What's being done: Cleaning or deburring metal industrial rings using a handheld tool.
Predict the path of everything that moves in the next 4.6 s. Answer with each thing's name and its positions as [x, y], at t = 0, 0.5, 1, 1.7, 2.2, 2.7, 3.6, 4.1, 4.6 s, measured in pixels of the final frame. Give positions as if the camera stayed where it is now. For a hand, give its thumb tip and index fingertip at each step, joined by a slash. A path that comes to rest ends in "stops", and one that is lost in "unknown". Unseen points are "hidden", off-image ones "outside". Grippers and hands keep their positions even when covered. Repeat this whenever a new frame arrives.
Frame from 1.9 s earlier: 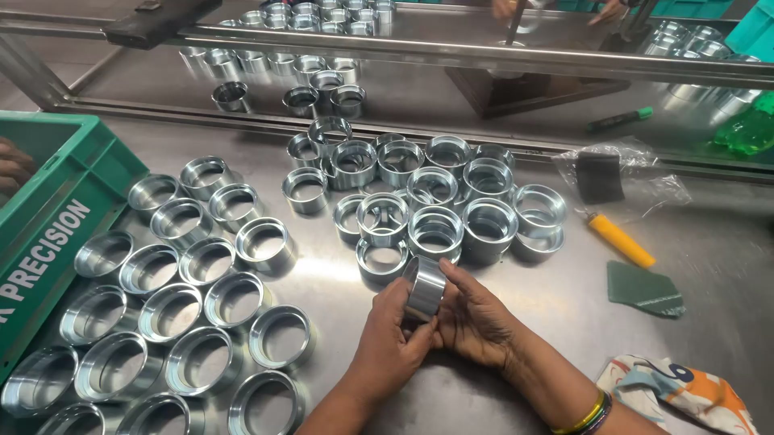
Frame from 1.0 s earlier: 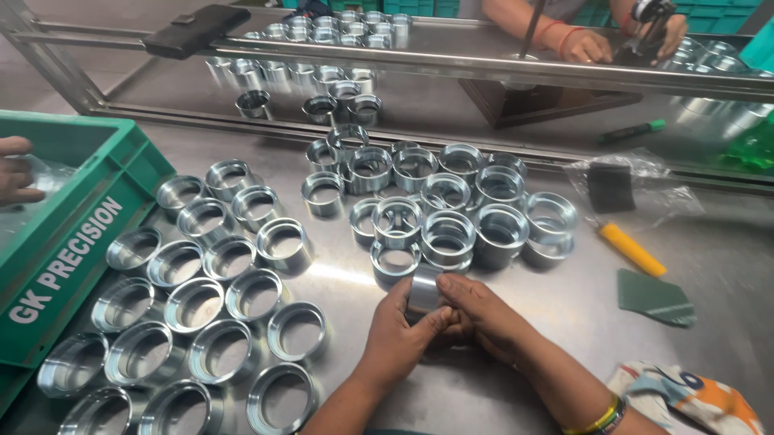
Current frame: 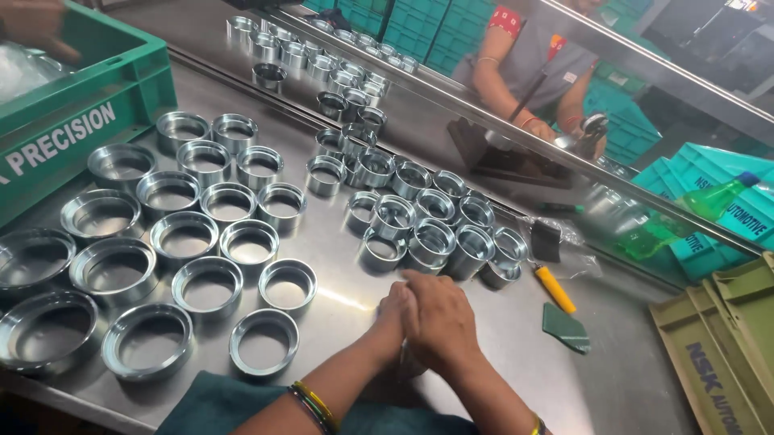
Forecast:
shiny steel ring: [426, 321] [446, 338] [436, 327] [421, 311] [424, 305] [431, 310] [438, 313] [426, 308] [430, 330]
white and orange patterned rag: [411, 359] hidden hidden [523, 366] stops
left hand: [427, 325]/[426, 298] [428, 360]/[445, 344] [437, 353]/[444, 318] [427, 337]/[435, 298] [424, 337]/[429, 291] [426, 341]/[432, 293] [430, 346]/[441, 297] [409, 291]/[418, 297] [420, 297]/[431, 310]
right hand: [412, 292]/[416, 277] [433, 275]/[417, 288] [419, 302]/[412, 294] [443, 295]/[421, 291] [433, 301]/[424, 283] [445, 305]/[428, 292] [451, 312]/[445, 290] [459, 314]/[436, 317] [435, 313]/[430, 304]

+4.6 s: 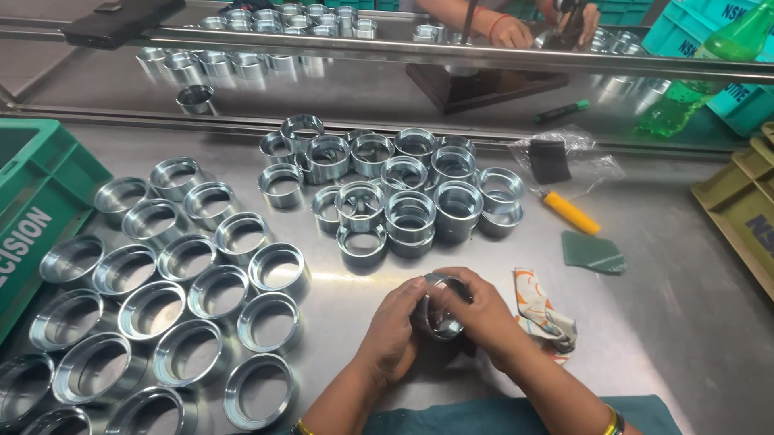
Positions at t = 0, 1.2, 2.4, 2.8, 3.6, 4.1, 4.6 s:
shiny steel ring: [440, 307] [401, 291] [497, 261] stops
shiny steel ring: [278, 272] [278, 272] [417, 284] [439, 286] [444, 288] [439, 299] [429, 292]
left hand: [417, 279]/[432, 290] [374, 271]/[422, 273] [422, 305]/[420, 272] [435, 325]/[441, 285] [440, 325]/[436, 278] [436, 322]/[439, 289] [386, 269]/[410, 269]
right hand: [437, 291]/[435, 279] [476, 289]/[463, 270] [451, 267]/[416, 293] [446, 284]/[431, 266] [453, 280]/[434, 266] [454, 271]/[430, 275] [424, 283]/[424, 266]

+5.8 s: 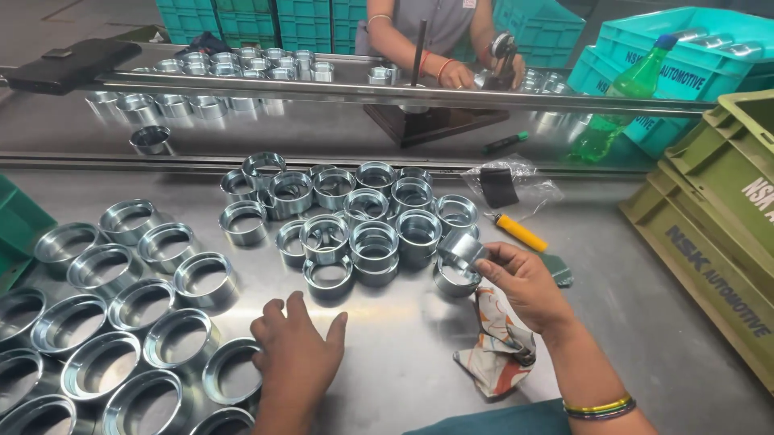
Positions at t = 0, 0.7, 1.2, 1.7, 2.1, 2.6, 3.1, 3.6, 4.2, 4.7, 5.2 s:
shiny steel ring: [235, 372] [302, 325] [386, 302] [386, 305] [390, 302] [386, 309] [375, 311] [363, 323] [395, 292] [389, 298] [359, 314]
shiny steel ring: [179, 341] [179, 341] [179, 341] [179, 341] [179, 341] [179, 341] [179, 341] [179, 341] [232, 318] [246, 318] [246, 318]
left hand: [346, 322]/[298, 297] [341, 334]/[320, 333] [384, 341]/[378, 298] [393, 339]/[384, 297] [394, 341]/[386, 297] [392, 339]/[387, 301] [339, 291]/[366, 296] [326, 279]/[365, 285] [298, 309]/[238, 295] [343, 304]/[323, 296] [329, 287]/[371, 294]
right hand: [480, 267]/[471, 256] [459, 278]/[452, 260] [415, 279]/[376, 309] [401, 304]/[383, 285] [408, 290]/[391, 296] [402, 299]/[388, 287] [374, 320]/[377, 281] [381, 362]/[367, 336] [403, 319]/[400, 304] [399, 320]/[398, 301] [388, 346]/[377, 325]

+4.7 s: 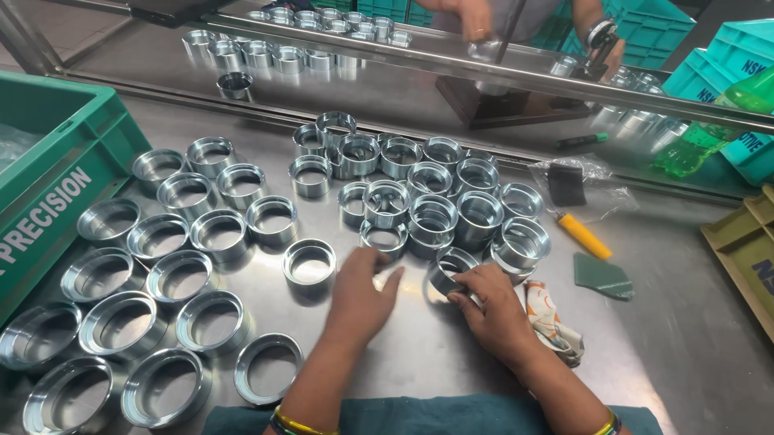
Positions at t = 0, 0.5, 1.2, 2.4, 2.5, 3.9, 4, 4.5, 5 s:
shiny steel ring: [453, 272] [421, 282] [427, 284] [436, 296] [438, 296] [438, 289] [438, 288] [434, 286] [431, 292]
yellow-handled deburring tool: [584, 236] [584, 236] [582, 234] [512, 320] [505, 322] [467, 291] [465, 289] [463, 296] [468, 298]
left hand: [400, 270]/[381, 259] [391, 252]/[428, 267] [400, 250]/[430, 262] [417, 252]/[444, 263] [420, 253]/[446, 264] [457, 293]/[445, 276] [456, 295]/[444, 275] [455, 291]/[445, 275] [444, 278]/[442, 268]
right hand: [454, 297]/[456, 278] [440, 319]/[433, 296] [589, 237]/[604, 218] [501, 332]/[495, 305] [494, 331]/[492, 303] [465, 305]/[475, 285] [465, 304]/[477, 288] [458, 309]/[476, 304] [461, 302]/[473, 295]

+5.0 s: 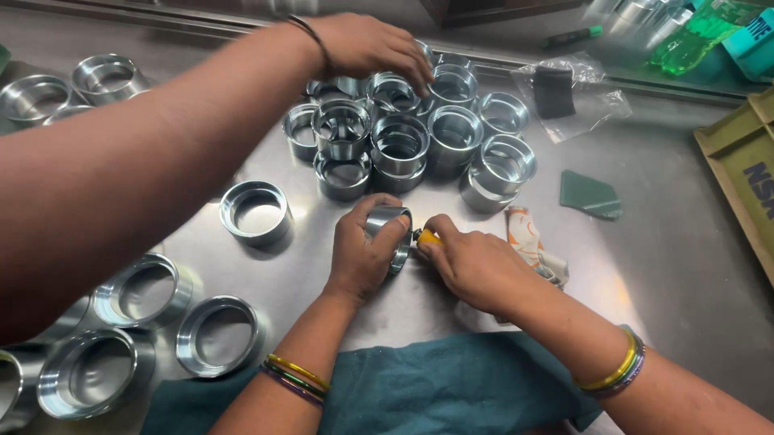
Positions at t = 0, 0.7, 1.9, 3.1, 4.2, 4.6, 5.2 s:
yellow-handled deburring tool: [431, 240] [419, 224] [415, 252] [408, 263] [413, 228] [418, 223] [441, 232]
left hand: [403, 221]/[402, 208] [400, 212]/[404, 210] [407, 217]/[404, 208] [406, 226]/[402, 219] [383, 211]/[382, 211] [401, 227]/[391, 197] [414, 270]/[384, 174]
right hand: [424, 245]/[438, 235] [424, 240]/[423, 211] [424, 260]/[432, 250] [408, 264]/[428, 266] [424, 242]/[422, 223] [435, 240]/[423, 207] [436, 247]/[435, 215]

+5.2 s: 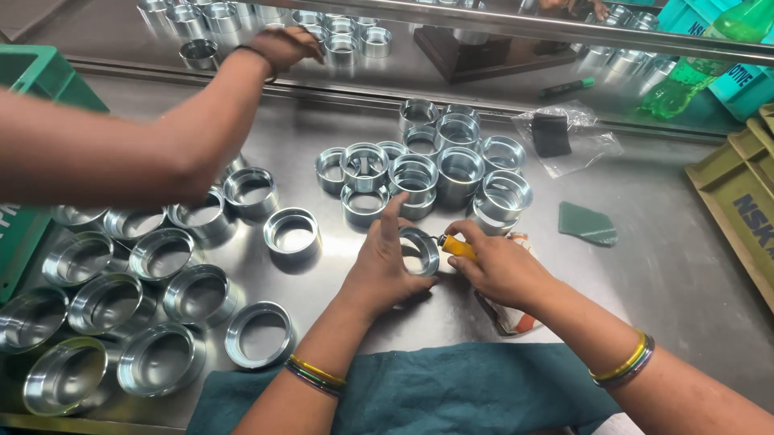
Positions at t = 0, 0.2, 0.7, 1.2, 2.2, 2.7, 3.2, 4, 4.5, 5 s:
shiny steel ring: [416, 254] [413, 248] [418, 248] [417, 255] [419, 262] [423, 265] stops
yellow-handled deburring tool: [458, 248] [450, 245] [435, 233] [438, 240] [442, 264] [435, 248] [436, 238] [447, 249] [441, 242] [446, 262]
left hand: [435, 282]/[406, 195] [430, 277]/[405, 211] [431, 276]/[403, 214] [428, 281]/[410, 230] [423, 288]/[412, 238] [423, 296]/[418, 248] [426, 298]/[423, 243] [426, 301]/[429, 248] [424, 296]/[426, 252] [427, 302]/[432, 247]
right hand: [454, 261]/[452, 233] [452, 258]/[446, 236] [437, 245]/[427, 221] [434, 254]/[425, 227] [444, 264]/[447, 255] [437, 254]/[442, 239] [440, 252]/[450, 240] [443, 256]/[459, 246] [442, 257]/[457, 246] [443, 262]/[461, 263]

